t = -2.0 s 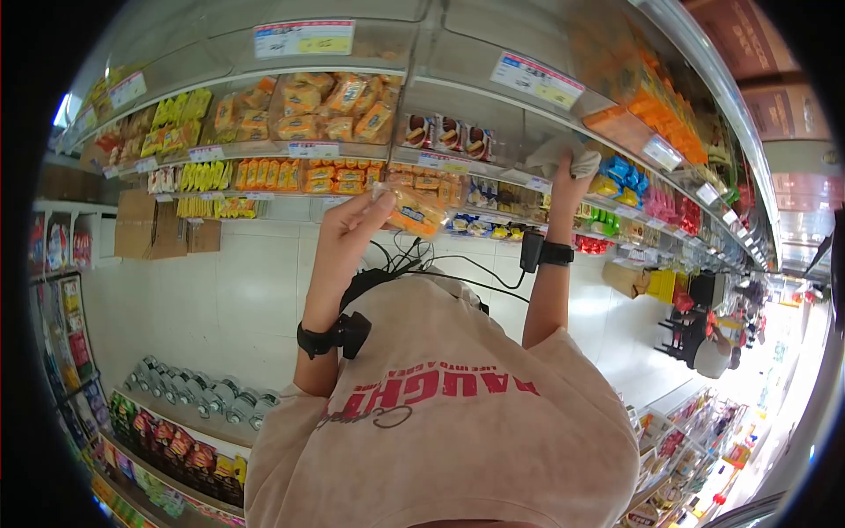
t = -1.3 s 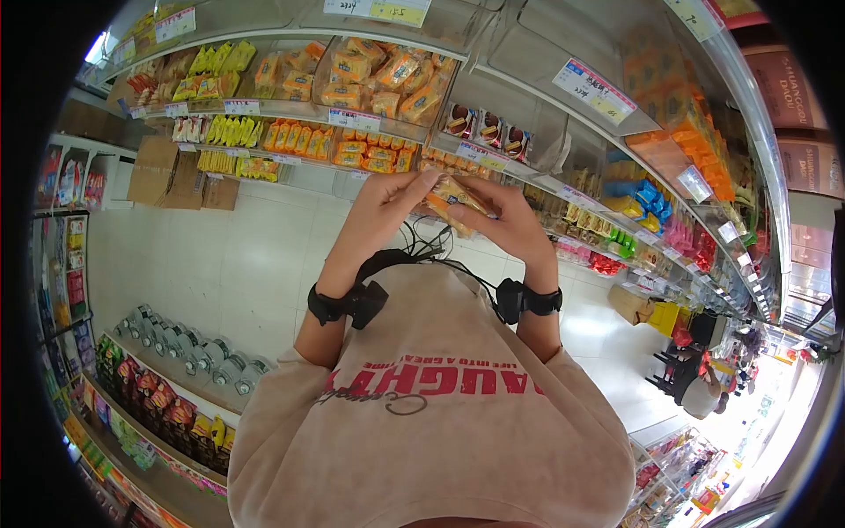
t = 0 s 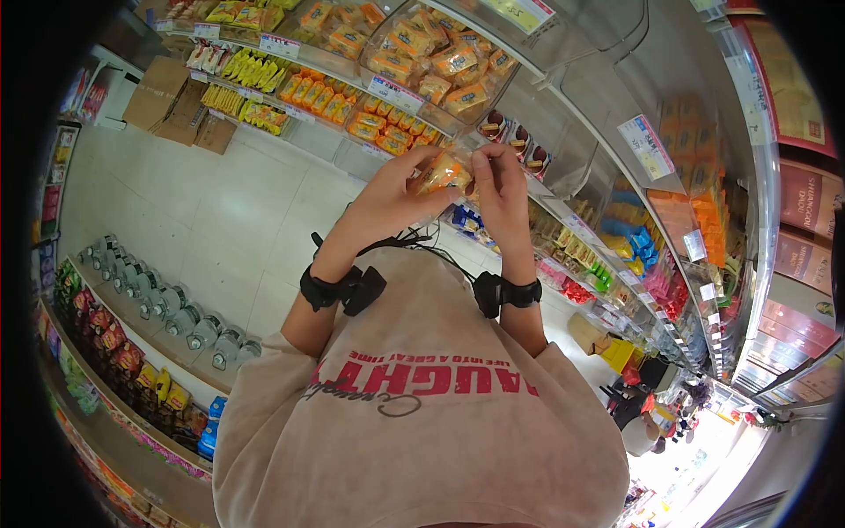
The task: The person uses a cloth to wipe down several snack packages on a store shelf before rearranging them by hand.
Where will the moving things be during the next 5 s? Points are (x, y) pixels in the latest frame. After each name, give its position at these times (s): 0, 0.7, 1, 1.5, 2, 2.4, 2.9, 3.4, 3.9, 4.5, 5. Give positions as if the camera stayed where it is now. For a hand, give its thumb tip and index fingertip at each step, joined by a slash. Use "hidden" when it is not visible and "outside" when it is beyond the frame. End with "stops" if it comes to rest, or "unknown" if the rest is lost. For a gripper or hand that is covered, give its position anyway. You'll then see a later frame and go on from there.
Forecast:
orange wrapped snack cake: (442, 176) (372, 137) (397, 131) (477, 152) (506, 164) (503, 159) (450, 118) (358, 73) (429, 86) (498, 107) (533, 109)
orange wrapped snack cake: (466, 98) (466, 99) (497, 106) (557, 177) (558, 195) (542, 183) (456, 118) (365, 70) (432, 83) (496, 118) (517, 128)
orange wrapped snack cake: hidden hidden hidden hidden hidden hidden (497, 92) (439, 78) (500, 112) (517, 131) (527, 149)
left hand: (461, 194)/(454, 162) (347, 127)/(368, 117) (379, 107)/(399, 114) (477, 140)/(476, 125) (511, 179)/(501, 141) (516, 184)/(511, 141) (456, 124)/(448, 94) (360, 65)/(356, 49) (429, 86)/(427, 72) (488, 91)/(494, 91) (485, 160)/(516, 96)
right hand: (474, 157)/(474, 160) (470, 112)/(473, 76) (498, 125)/(512, 97) (554, 196)/(564, 175) (563, 211)/(586, 184) (540, 201)/(566, 176) (480, 139)/(491, 116) (439, 90)/(454, 66) (521, 117)/(531, 104) (530, 149)/(541, 135) (531, 178)/(563, 125)

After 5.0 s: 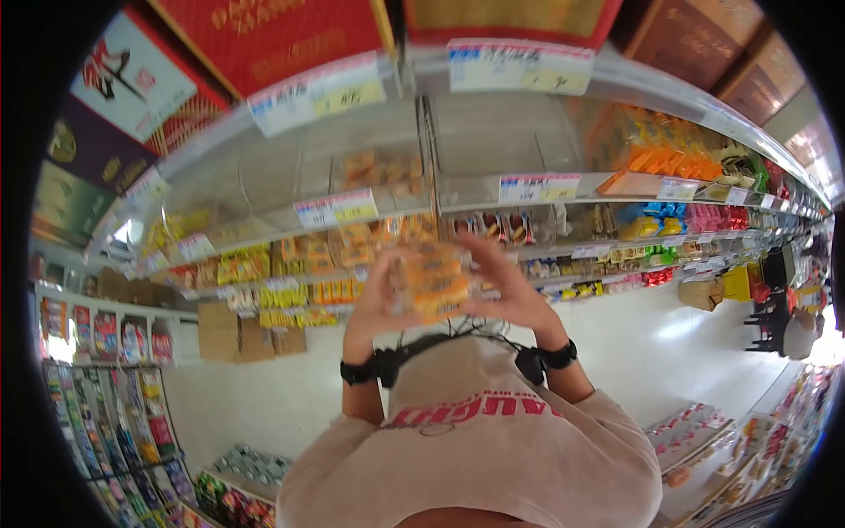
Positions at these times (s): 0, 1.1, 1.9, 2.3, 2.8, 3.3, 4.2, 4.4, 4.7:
orange wrapped snack cake: (428, 256) (487, 205) (550, 120) (485, 105) (455, 87) (471, 103) (501, 100) stops
orange wrapped snack cake: (432, 275) (481, 234) (547, 125) (482, 108) (451, 89) (465, 105) (477, 104) stops
orange wrapped snack cake: (437, 296) (476, 286) (541, 133) (479, 113) (447, 91) (457, 106) (455, 114) (450, 118) (451, 102)
left hand: (421, 321)/(413, 254) (452, 315)/(430, 178) (515, 223)/(514, 167) (507, 231)/(511, 175) (500, 227)/(507, 174) (493, 226)/(510, 175) stops
right hand: (461, 306)/(460, 241) (500, 316)/(514, 204) (553, 142)/(574, 103) (487, 108)/(502, 90) (455, 64)/(465, 47) (434, 63)/(447, 43) (453, 50)/(456, 28) (435, 72)/(436, 45) (453, 48)/(452, 23)

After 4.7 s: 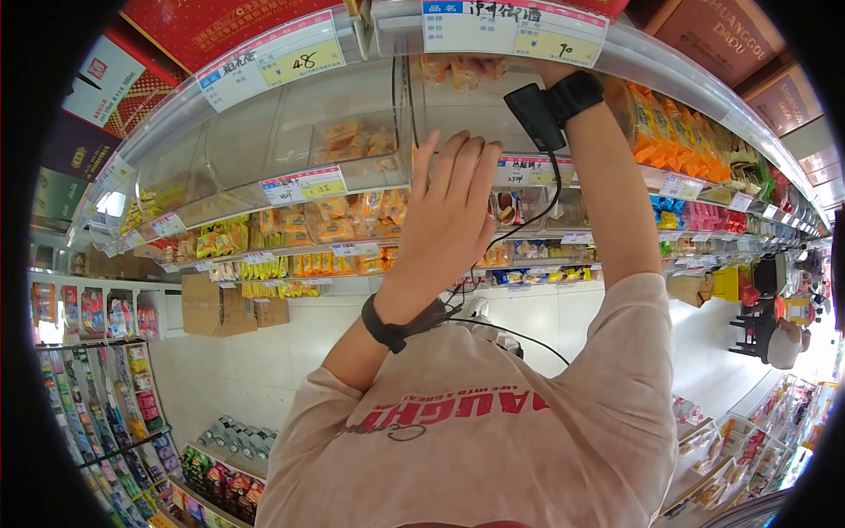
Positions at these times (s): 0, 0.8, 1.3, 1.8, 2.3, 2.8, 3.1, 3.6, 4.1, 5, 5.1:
right hand: (439, 7)/outside (429, 26)/outside (442, 8)/outside outside outside outside outside (430, 31)/(435, 9) (382, 317)/(365, 302) (357, 222)/(355, 196) (356, 219)/(355, 195)

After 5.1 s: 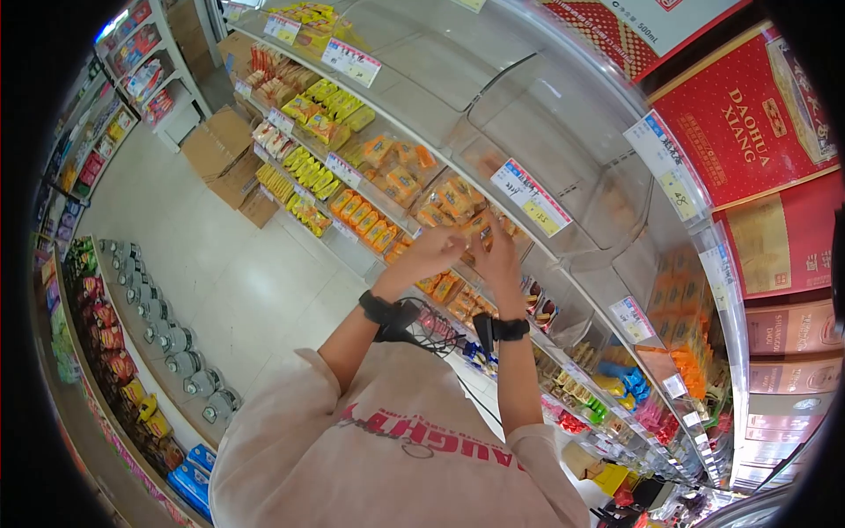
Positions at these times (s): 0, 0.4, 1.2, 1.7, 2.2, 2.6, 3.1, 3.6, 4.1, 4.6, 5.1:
orange wrapped snack cake: hidden (450, 234) (446, 224) (413, 222) (409, 218) (372, 218) (450, 225) (490, 268) (570, 285) (625, 301) (672, 320)
orange wrapped snack cake: hidden hidden (492, 237) (469, 201) (401, 205) (366, 206) (457, 222) (489, 281) (548, 301) (607, 305) (664, 324)
orange wrapped snack cake: hidden hidden hidden hidden (464, 233) (446, 217) (487, 250) (522, 298) (533, 337) (582, 334) (651, 336)
left hand: (464, 249)/(462, 245) (472, 244)/(472, 234) (457, 230)/(445, 222) (410, 204)/(406, 196) (424, 215)/(415, 201) (391, 214)/(379, 202) (465, 241)/(462, 217) (489, 290)/(518, 254) (543, 272)/(552, 233) (584, 280)/(593, 243) (648, 303)/(659, 281)
right hand: (474, 235)/(486, 216) (479, 230)/(498, 210) (477, 232)/(491, 215) (476, 221)/(481, 217) (457, 228)/(464, 219) (440, 232)/(461, 211) (494, 273)/(496, 256) (522, 323)/(533, 301) (546, 377)/(594, 334) (591, 385)/(669, 325) (640, 372)/(694, 320)

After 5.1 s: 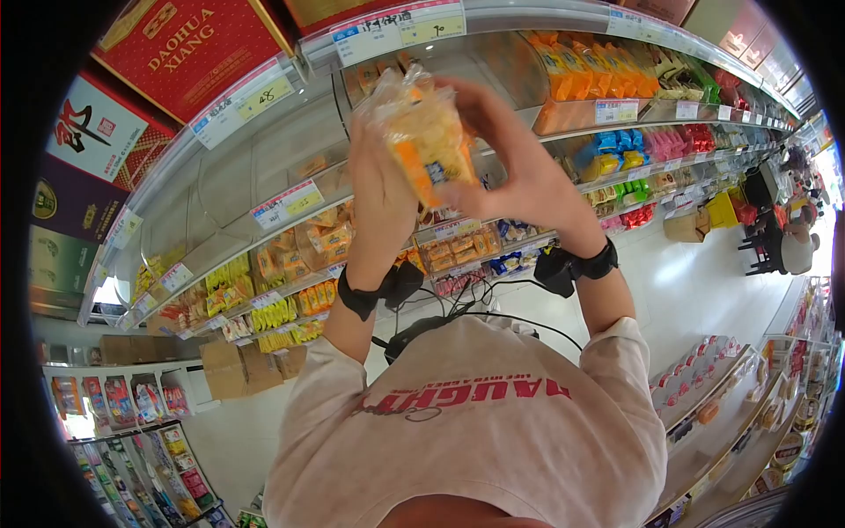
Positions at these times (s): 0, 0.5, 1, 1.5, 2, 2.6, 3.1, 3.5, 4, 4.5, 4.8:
orange wrapped snack cake: (425, 116) (479, 69) hidden hidden hidden hidden hidden hidden hidden hidden hidden
orange wrapped snack cake: (422, 129) (466, 74) (428, 55) hidden hidden hidden hidden hidden hidden (437, 63) (437, 63)
orange wrapped snack cake: (429, 152) (452, 79) (420, 60) hidden hidden hidden hidden (420, 65) stops
left hand: (391, 141)/(386, 111) (434, 99)/(428, 95) (442, 91)/(427, 102) (451, 106)/(435, 89) (438, 113)/(427, 95) (446, 112)/(433, 97) (451, 111)/(425, 102) (451, 112)/(425, 104) (449, 110)/(424, 100) (451, 119)/(425, 103) (450, 124)/(425, 103)
right hand: (442, 197)/(439, 83) (456, 106)/(475, 41) (430, 64)/(429, 40) unknown

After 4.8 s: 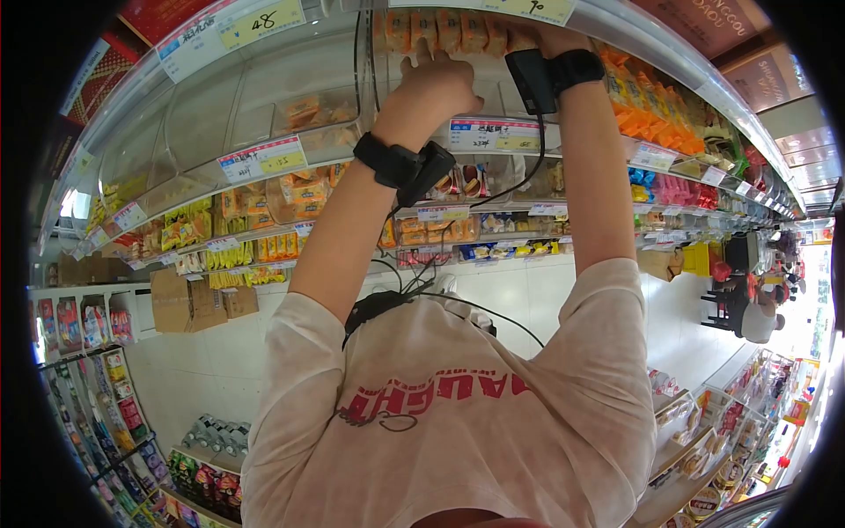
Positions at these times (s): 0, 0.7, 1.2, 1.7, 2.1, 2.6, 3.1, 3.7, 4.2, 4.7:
left hand: (475, 106)/(453, 73) (491, 127)/(480, 112) (372, 259)/(367, 223) (300, 258)/(293, 230) (304, 251)/(300, 227) (312, 257)/(309, 229) (317, 256)/(314, 229) (325, 257)/(327, 231) (306, 196)/(300, 194) (362, 178)/(340, 195)

